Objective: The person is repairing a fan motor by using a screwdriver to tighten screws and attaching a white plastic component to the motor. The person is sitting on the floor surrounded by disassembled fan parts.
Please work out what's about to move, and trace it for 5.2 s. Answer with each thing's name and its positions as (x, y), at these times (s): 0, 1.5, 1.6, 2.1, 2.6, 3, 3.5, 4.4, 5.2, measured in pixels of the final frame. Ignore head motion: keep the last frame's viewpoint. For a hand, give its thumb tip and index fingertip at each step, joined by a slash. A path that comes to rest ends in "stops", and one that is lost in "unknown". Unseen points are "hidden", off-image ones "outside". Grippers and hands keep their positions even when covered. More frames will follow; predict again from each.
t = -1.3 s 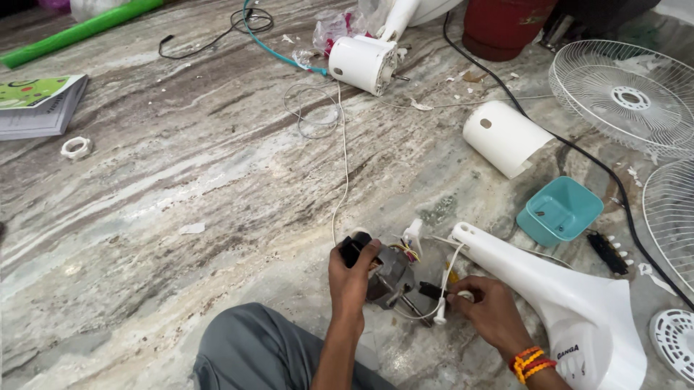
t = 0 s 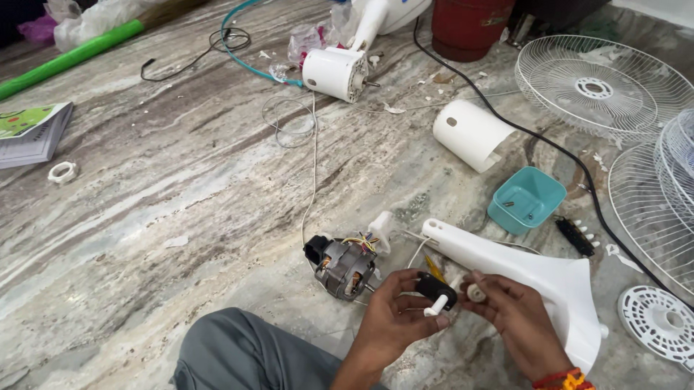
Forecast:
grey metal fan motor: (345, 268) (345, 268) (345, 268) (345, 268) (345, 268) (345, 268) (345, 268) (367, 268) (396, 284)
black gearbox cover with white knob: (436, 292) (432, 285) (433, 282) (431, 289) (422, 286) (419, 284) (412, 285) (406, 282) (394, 292)
small white plastic gear: (476, 292) (445, 273) (446, 273) (436, 271) (430, 267) (423, 266) (416, 265) (407, 264) (395, 275)
left hand: (444, 322)/(423, 275) (443, 321)/(420, 270) (443, 321)/(420, 269) (418, 294)/(419, 283) (410, 288)/(411, 278) (407, 289)/(408, 275) (310, 263)/(300, 267) (355, 261)/(341, 254) (376, 275)/(374, 259)
right hand: (482, 278)/(466, 283) (449, 299)/(445, 268) (451, 299)/(448, 264) (455, 294)/(451, 271) (429, 322)/(428, 269) (421, 326)/(419, 270) (415, 328)/(416, 275) (410, 324)/(413, 270) (403, 332)/(399, 275)

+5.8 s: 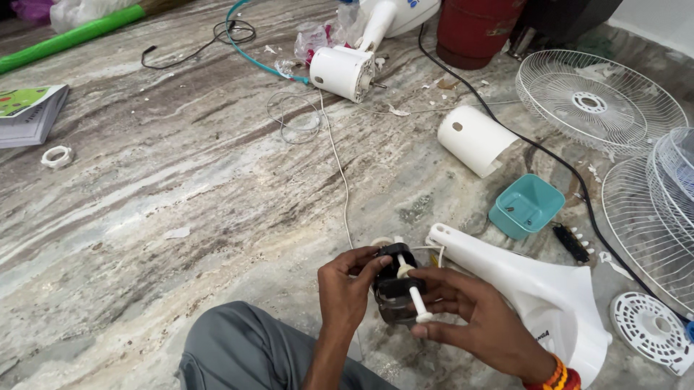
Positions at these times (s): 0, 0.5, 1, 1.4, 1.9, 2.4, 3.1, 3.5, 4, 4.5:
grey metal fan motor: (399, 292) (401, 294) (405, 296) (407, 294) (414, 292) stops
black gearbox cover with white knob: (404, 288) (408, 283) (409, 273) (410, 268) (413, 263) (411, 257) (411, 257) (411, 256) stops
left hand: (386, 260)/(379, 249) (389, 256)/(386, 250) (372, 245)/(391, 253) (395, 262)/(394, 248) (406, 271)/(398, 244) (407, 267)/(399, 242) (409, 270)/(399, 244) (408, 270)/(390, 252) (407, 269)/(394, 257) (404, 263)/(391, 255)
right hand: (420, 332)/(409, 271) (425, 322)/(413, 264) (423, 303)/(415, 259) (425, 300)/(422, 260) (436, 281)/(426, 248) (428, 273)/(416, 239) (429, 272)/(421, 243) stops

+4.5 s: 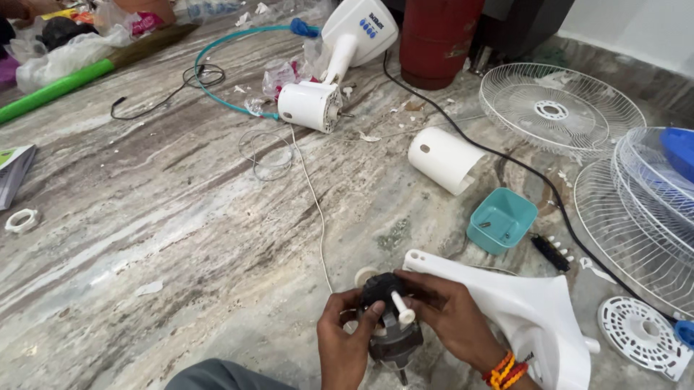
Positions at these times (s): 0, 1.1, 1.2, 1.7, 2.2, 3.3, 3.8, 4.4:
right hand: (407, 303)/(399, 274) (401, 306)/(397, 288) (404, 315)/(399, 290) (411, 345)/(414, 306) (421, 337)/(419, 330) (397, 357)/(413, 309) (422, 356)/(421, 338) (495, 244)/(500, 231)

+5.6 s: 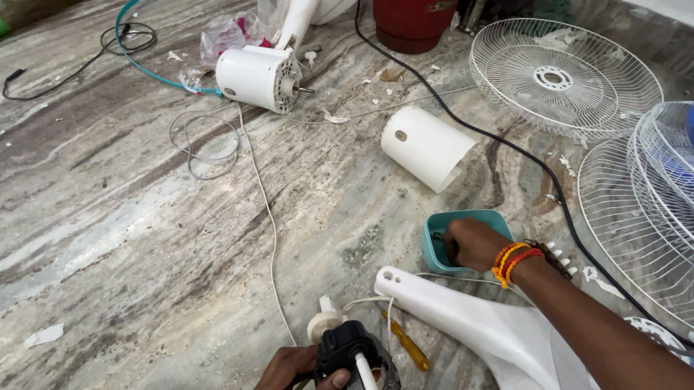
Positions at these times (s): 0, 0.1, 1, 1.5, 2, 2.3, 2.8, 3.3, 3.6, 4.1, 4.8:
grey metal fan motor: (361, 363) (360, 363) outside outside outside outside outside outside outside outside outside
black gearbox cover with white knob: (347, 347) (346, 346) (347, 344) (322, 362) (321, 364) (320, 367) (318, 371) (320, 372) (322, 375) (328, 373) (343, 361)
left hand: (341, 369)/(325, 348) (341, 369)/(326, 348) (340, 372)/(326, 347) (333, 381)/(319, 356) (335, 384)/(321, 359) (335, 386)/(321, 357) (336, 388)/(324, 361) (335, 388)/(322, 360) (332, 388)/(323, 363) (325, 386)/(321, 363) (324, 376)/(321, 358)
right hand: (464, 255)/(456, 258) (463, 256)/(456, 257) (394, 340)/(394, 337) outside/(316, 382) outside/(312, 386) (323, 385)/(314, 371) outside/(315, 387) outside/(313, 382) (322, 388)/(320, 372) (326, 379)/(327, 366) (398, 327)/(397, 318)

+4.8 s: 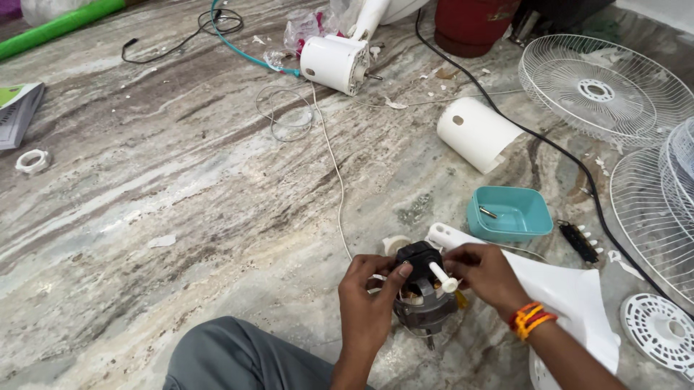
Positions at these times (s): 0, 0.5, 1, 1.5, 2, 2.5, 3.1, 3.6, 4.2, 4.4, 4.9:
yellow-handled screwdriver: (461, 299) (477, 291) (499, 281) (449, 297) (447, 295) (445, 293) (434, 285) (427, 280) (431, 280) (431, 281) (441, 289)
right hand: (447, 265)/(445, 260) (452, 293)/(453, 282) (511, 303)/(509, 274) (444, 312)/(454, 294) (440, 308)/(451, 290) (440, 305)/(451, 287) (433, 296)/(459, 297) (437, 297)/(458, 302) (434, 294)/(453, 298) (436, 301)/(447, 297) (429, 286)/(453, 291)

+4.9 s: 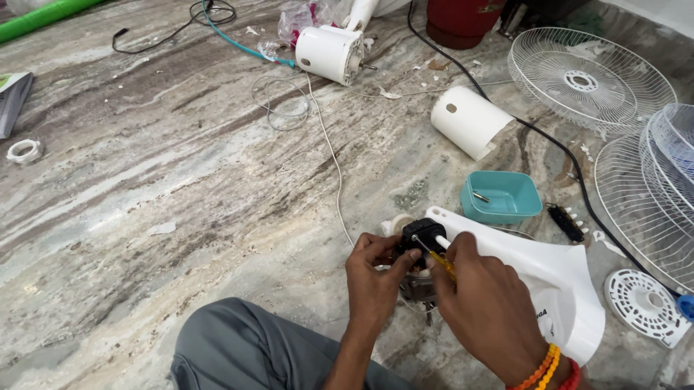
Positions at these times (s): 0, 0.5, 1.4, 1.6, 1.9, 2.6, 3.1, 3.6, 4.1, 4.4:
yellow-handled screwdriver: (442, 262) (432, 254) (448, 264) (433, 254) (436, 255) (432, 254) (445, 268) (435, 250) stops
right hand: (432, 259)/(454, 264) (451, 287)/(443, 265) (438, 264)/(459, 260) (450, 280)/(451, 268) (441, 261)/(454, 269) (439, 268)/(444, 267) (436, 275)/(456, 268) (444, 257)/(457, 267) (452, 279)/(451, 257) (447, 258)/(458, 262)

